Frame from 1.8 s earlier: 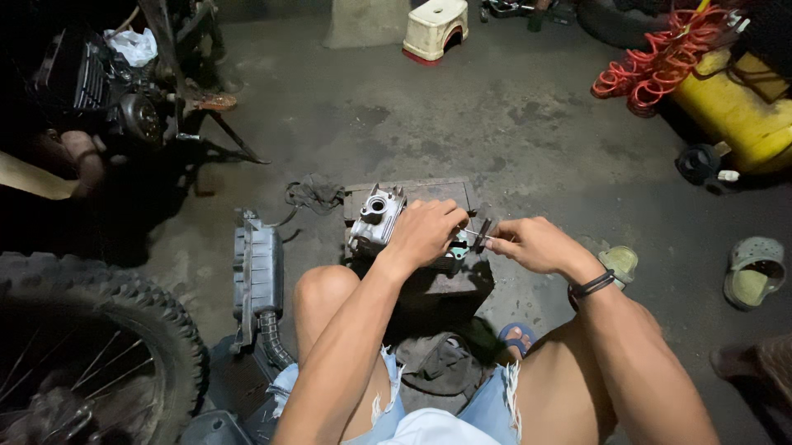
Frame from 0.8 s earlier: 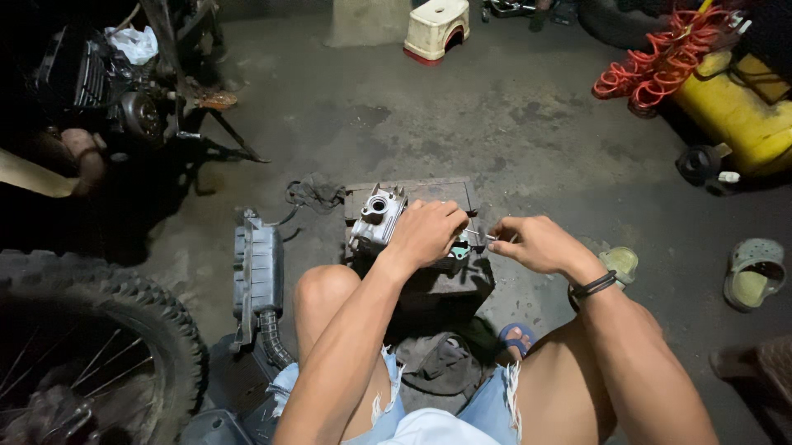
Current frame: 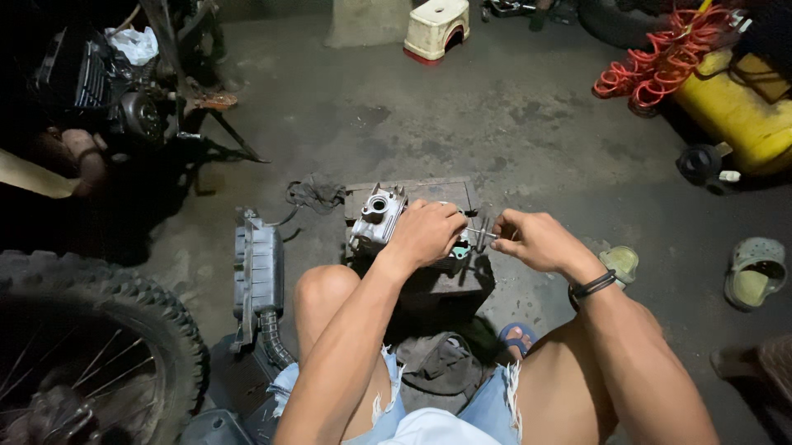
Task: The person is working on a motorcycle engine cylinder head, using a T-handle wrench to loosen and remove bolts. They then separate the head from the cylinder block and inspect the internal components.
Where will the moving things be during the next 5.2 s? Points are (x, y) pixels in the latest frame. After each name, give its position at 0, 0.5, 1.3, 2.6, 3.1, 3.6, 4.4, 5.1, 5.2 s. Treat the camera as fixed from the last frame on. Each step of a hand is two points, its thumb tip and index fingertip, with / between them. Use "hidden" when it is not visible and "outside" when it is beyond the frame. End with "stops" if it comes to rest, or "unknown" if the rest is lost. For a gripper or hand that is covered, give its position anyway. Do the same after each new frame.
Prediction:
metal T-handle wrench: (476, 231) (477, 233) (476, 232) (466, 228) (427, 240) (435, 249) (453, 251) (447, 259) (447, 258)
silver finned cylinder head: (377, 219) (377, 219) (377, 219) (377, 219) (372, 243) (376, 245) (375, 244) (374, 253) (374, 251)
left hand: (458, 233)/(457, 230) (456, 231)/(456, 226) (461, 234)/(457, 231) (464, 232)/(466, 215) (388, 268)/(351, 210) (392, 270)/(372, 223) (394, 270)/(370, 216) (383, 261)/(375, 220) (381, 258)/(373, 219)
right hand: (495, 246)/(496, 235) (490, 244)/(492, 237) (493, 246)/(495, 243) (472, 232)/(466, 222) (456, 242)/(454, 236) (454, 256)/(455, 249) (484, 236)/(471, 218) (432, 261)/(409, 245) (435, 259)/(414, 247)

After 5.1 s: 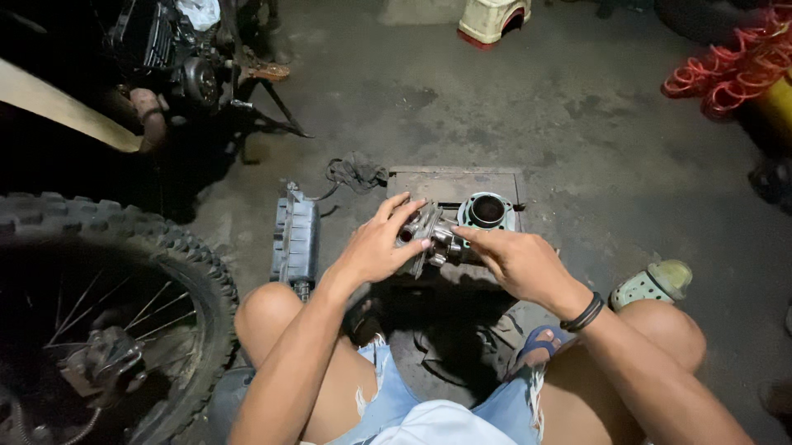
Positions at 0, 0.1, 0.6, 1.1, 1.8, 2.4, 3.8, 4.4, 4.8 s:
metal T-handle wrench: (495, 250) (494, 249) (500, 253) (529, 270) (536, 260) (538, 255) (534, 273) (536, 268) (538, 264)
left hand: (429, 244)/(423, 202) (427, 241)/(421, 201) (422, 225)/(421, 203) stops
right hand: (479, 250)/(455, 231) (481, 249)/(461, 234) (452, 251)/(442, 239) (447, 240)/(438, 233) (451, 243)/(448, 238) (449, 235)/(453, 238) (448, 244)/(446, 237) stops

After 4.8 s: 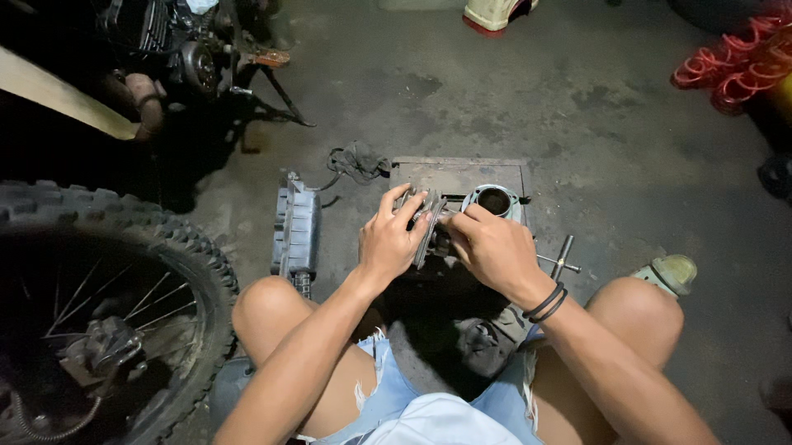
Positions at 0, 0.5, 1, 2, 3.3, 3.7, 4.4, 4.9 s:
metal T-handle wrench: (544, 258) (544, 256) (543, 256) hidden (464, 323) (459, 323) (467, 320) (468, 321)
right hand: (455, 237)/(455, 233) (453, 231)/(460, 232) (451, 232)/(457, 235) (461, 239)/(452, 222) (443, 250)/(443, 239) (440, 249)/(441, 239) stops

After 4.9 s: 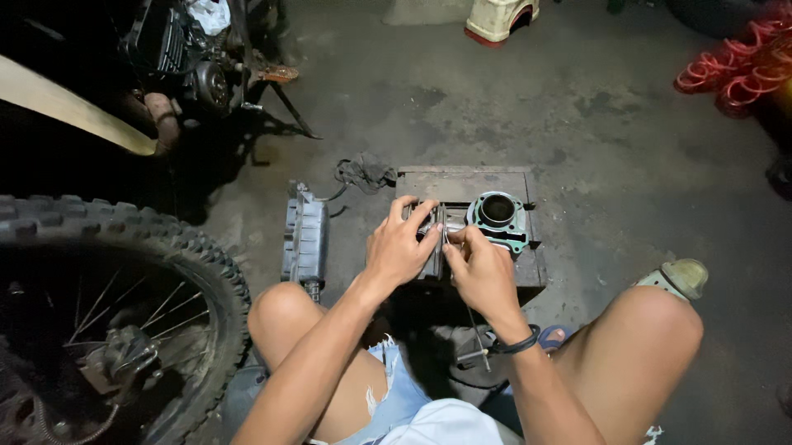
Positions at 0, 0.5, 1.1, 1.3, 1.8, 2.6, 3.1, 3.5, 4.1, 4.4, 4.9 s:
metal T-handle wrench: (475, 326) (473, 329) (476, 328) (477, 325) (471, 329) (479, 327) (476, 325) (480, 328) (480, 325) (494, 322) (495, 321)

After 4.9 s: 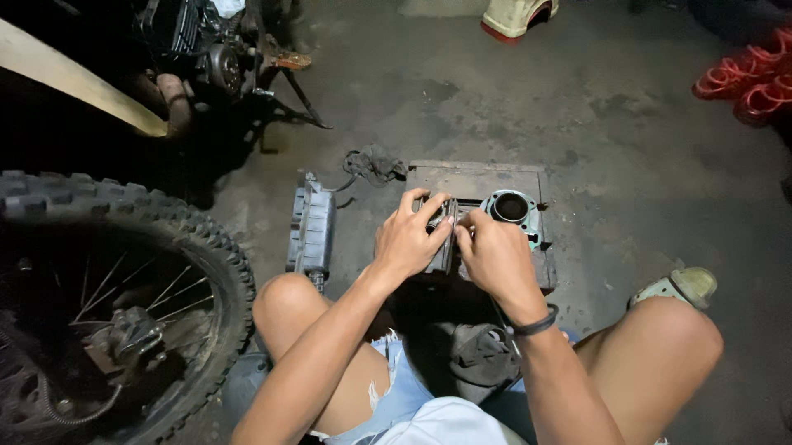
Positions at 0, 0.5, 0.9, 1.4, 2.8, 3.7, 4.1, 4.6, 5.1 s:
metal T-handle wrench: (504, 321) (498, 324) (490, 332) (485, 328) (506, 325) (519, 323) (564, 271) stops
right hand: (462, 231)/(464, 230) (459, 236)/(463, 233) (456, 250)/(458, 244) (455, 248)/(459, 242) (458, 244)/(461, 238) (464, 250)/(464, 243) (498, 230)/(491, 216) (477, 240)/(474, 234) (476, 238)/(480, 240)

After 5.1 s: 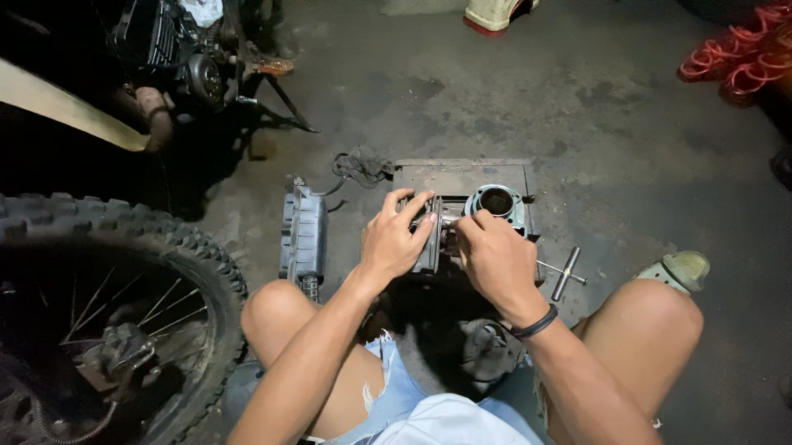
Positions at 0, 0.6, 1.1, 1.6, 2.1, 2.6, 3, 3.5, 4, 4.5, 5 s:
metal T-handle wrench: (548, 267) (549, 260) (548, 266) (547, 265) (545, 266) (547, 263) (547, 262) (548, 260) (544, 266) (547, 287) (555, 305)
silver finned cylinder head: (423, 232) (423, 233) (424, 233) (424, 232) (423, 232) (424, 232) (424, 231) (425, 232) (420, 231) (426, 243) (437, 255)
left hand: (431, 220)/(432, 195) (432, 219)/(432, 196) (432, 218)/(432, 196) (432, 219)/(432, 196) (432, 220)/(432, 196) (432, 219)/(432, 197) (432, 219)/(432, 195) (433, 219)/(432, 196) (434, 265)/(403, 186) (425, 280)/(401, 210) (435, 301)/(417, 219)
right hand: (461, 235)/(465, 237) (461, 235)/(470, 241) (461, 235)/(466, 240) (460, 236)/(464, 239) (458, 232)/(462, 238) (460, 232)/(466, 237) (455, 233)/(462, 238) (456, 232)/(463, 234) (459, 239)/(461, 233) (466, 256)/(465, 250) (472, 269)/(470, 263)

